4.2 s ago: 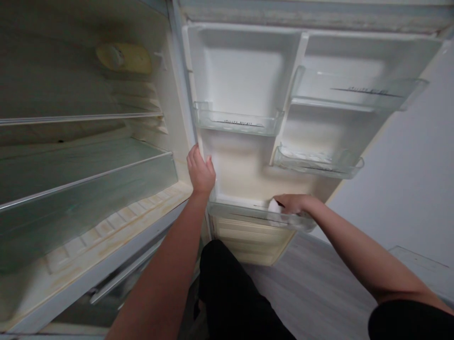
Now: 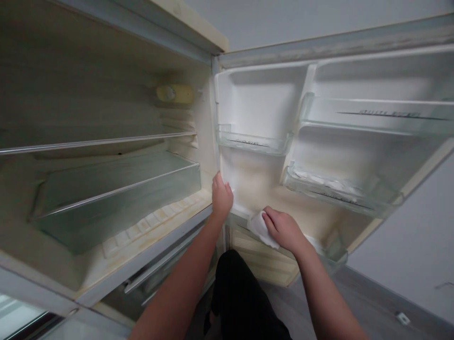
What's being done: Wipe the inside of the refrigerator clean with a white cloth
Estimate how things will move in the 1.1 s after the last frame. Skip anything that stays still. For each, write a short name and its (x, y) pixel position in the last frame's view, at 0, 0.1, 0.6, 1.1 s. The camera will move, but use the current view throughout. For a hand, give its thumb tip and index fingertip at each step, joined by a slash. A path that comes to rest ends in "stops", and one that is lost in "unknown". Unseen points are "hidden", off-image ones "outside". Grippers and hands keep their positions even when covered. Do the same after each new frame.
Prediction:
white cloth: (261, 228) (265, 230) (269, 259) outside
left hand: (227, 183)/(222, 173) (224, 208)/(218, 196) (189, 336)/(190, 332) outside/(171, 325)
right hand: (265, 214)/(266, 220) (265, 216)/(267, 221) (254, 252)/(256, 249) (181, 300)/(174, 317)

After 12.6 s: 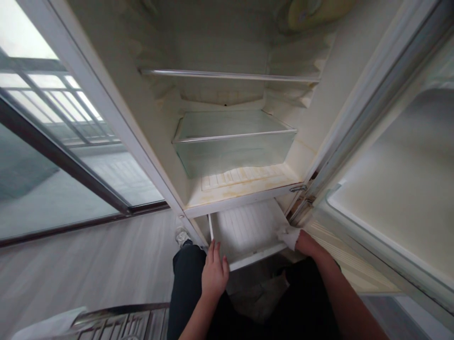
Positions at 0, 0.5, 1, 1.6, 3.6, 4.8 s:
white cloth: hidden (238, 242) (229, 235) (220, 228) (216, 229) (248, 217)

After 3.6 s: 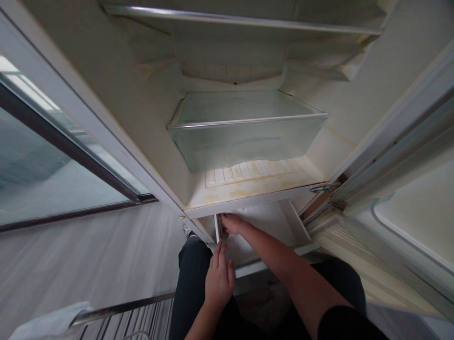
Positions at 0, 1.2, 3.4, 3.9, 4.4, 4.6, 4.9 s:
white cloth: (222, 227) (257, 214) (259, 217) (238, 214) (233, 230) (230, 240) (227, 250)
left hand: (228, 263)/(227, 246) (228, 263)/(226, 246) (230, 262)/(228, 246) (230, 262)/(227, 248) (229, 268)/(219, 254) stops
right hand: (224, 232)/(220, 221) (253, 207)/(254, 202) (256, 224)/(261, 215) (238, 214)/(236, 210) unknown

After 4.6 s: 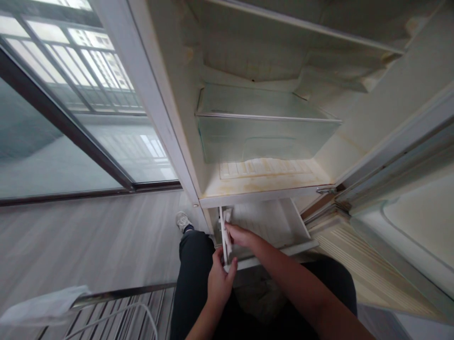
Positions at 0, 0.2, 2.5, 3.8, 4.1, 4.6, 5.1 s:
white cloth: (233, 234) (230, 243) (233, 307) hidden (242, 280) (264, 275) (306, 260)
left hand: (233, 260)/(224, 249) (233, 259)/(225, 249) (230, 268)/(225, 254) (236, 250)/(234, 238) stops

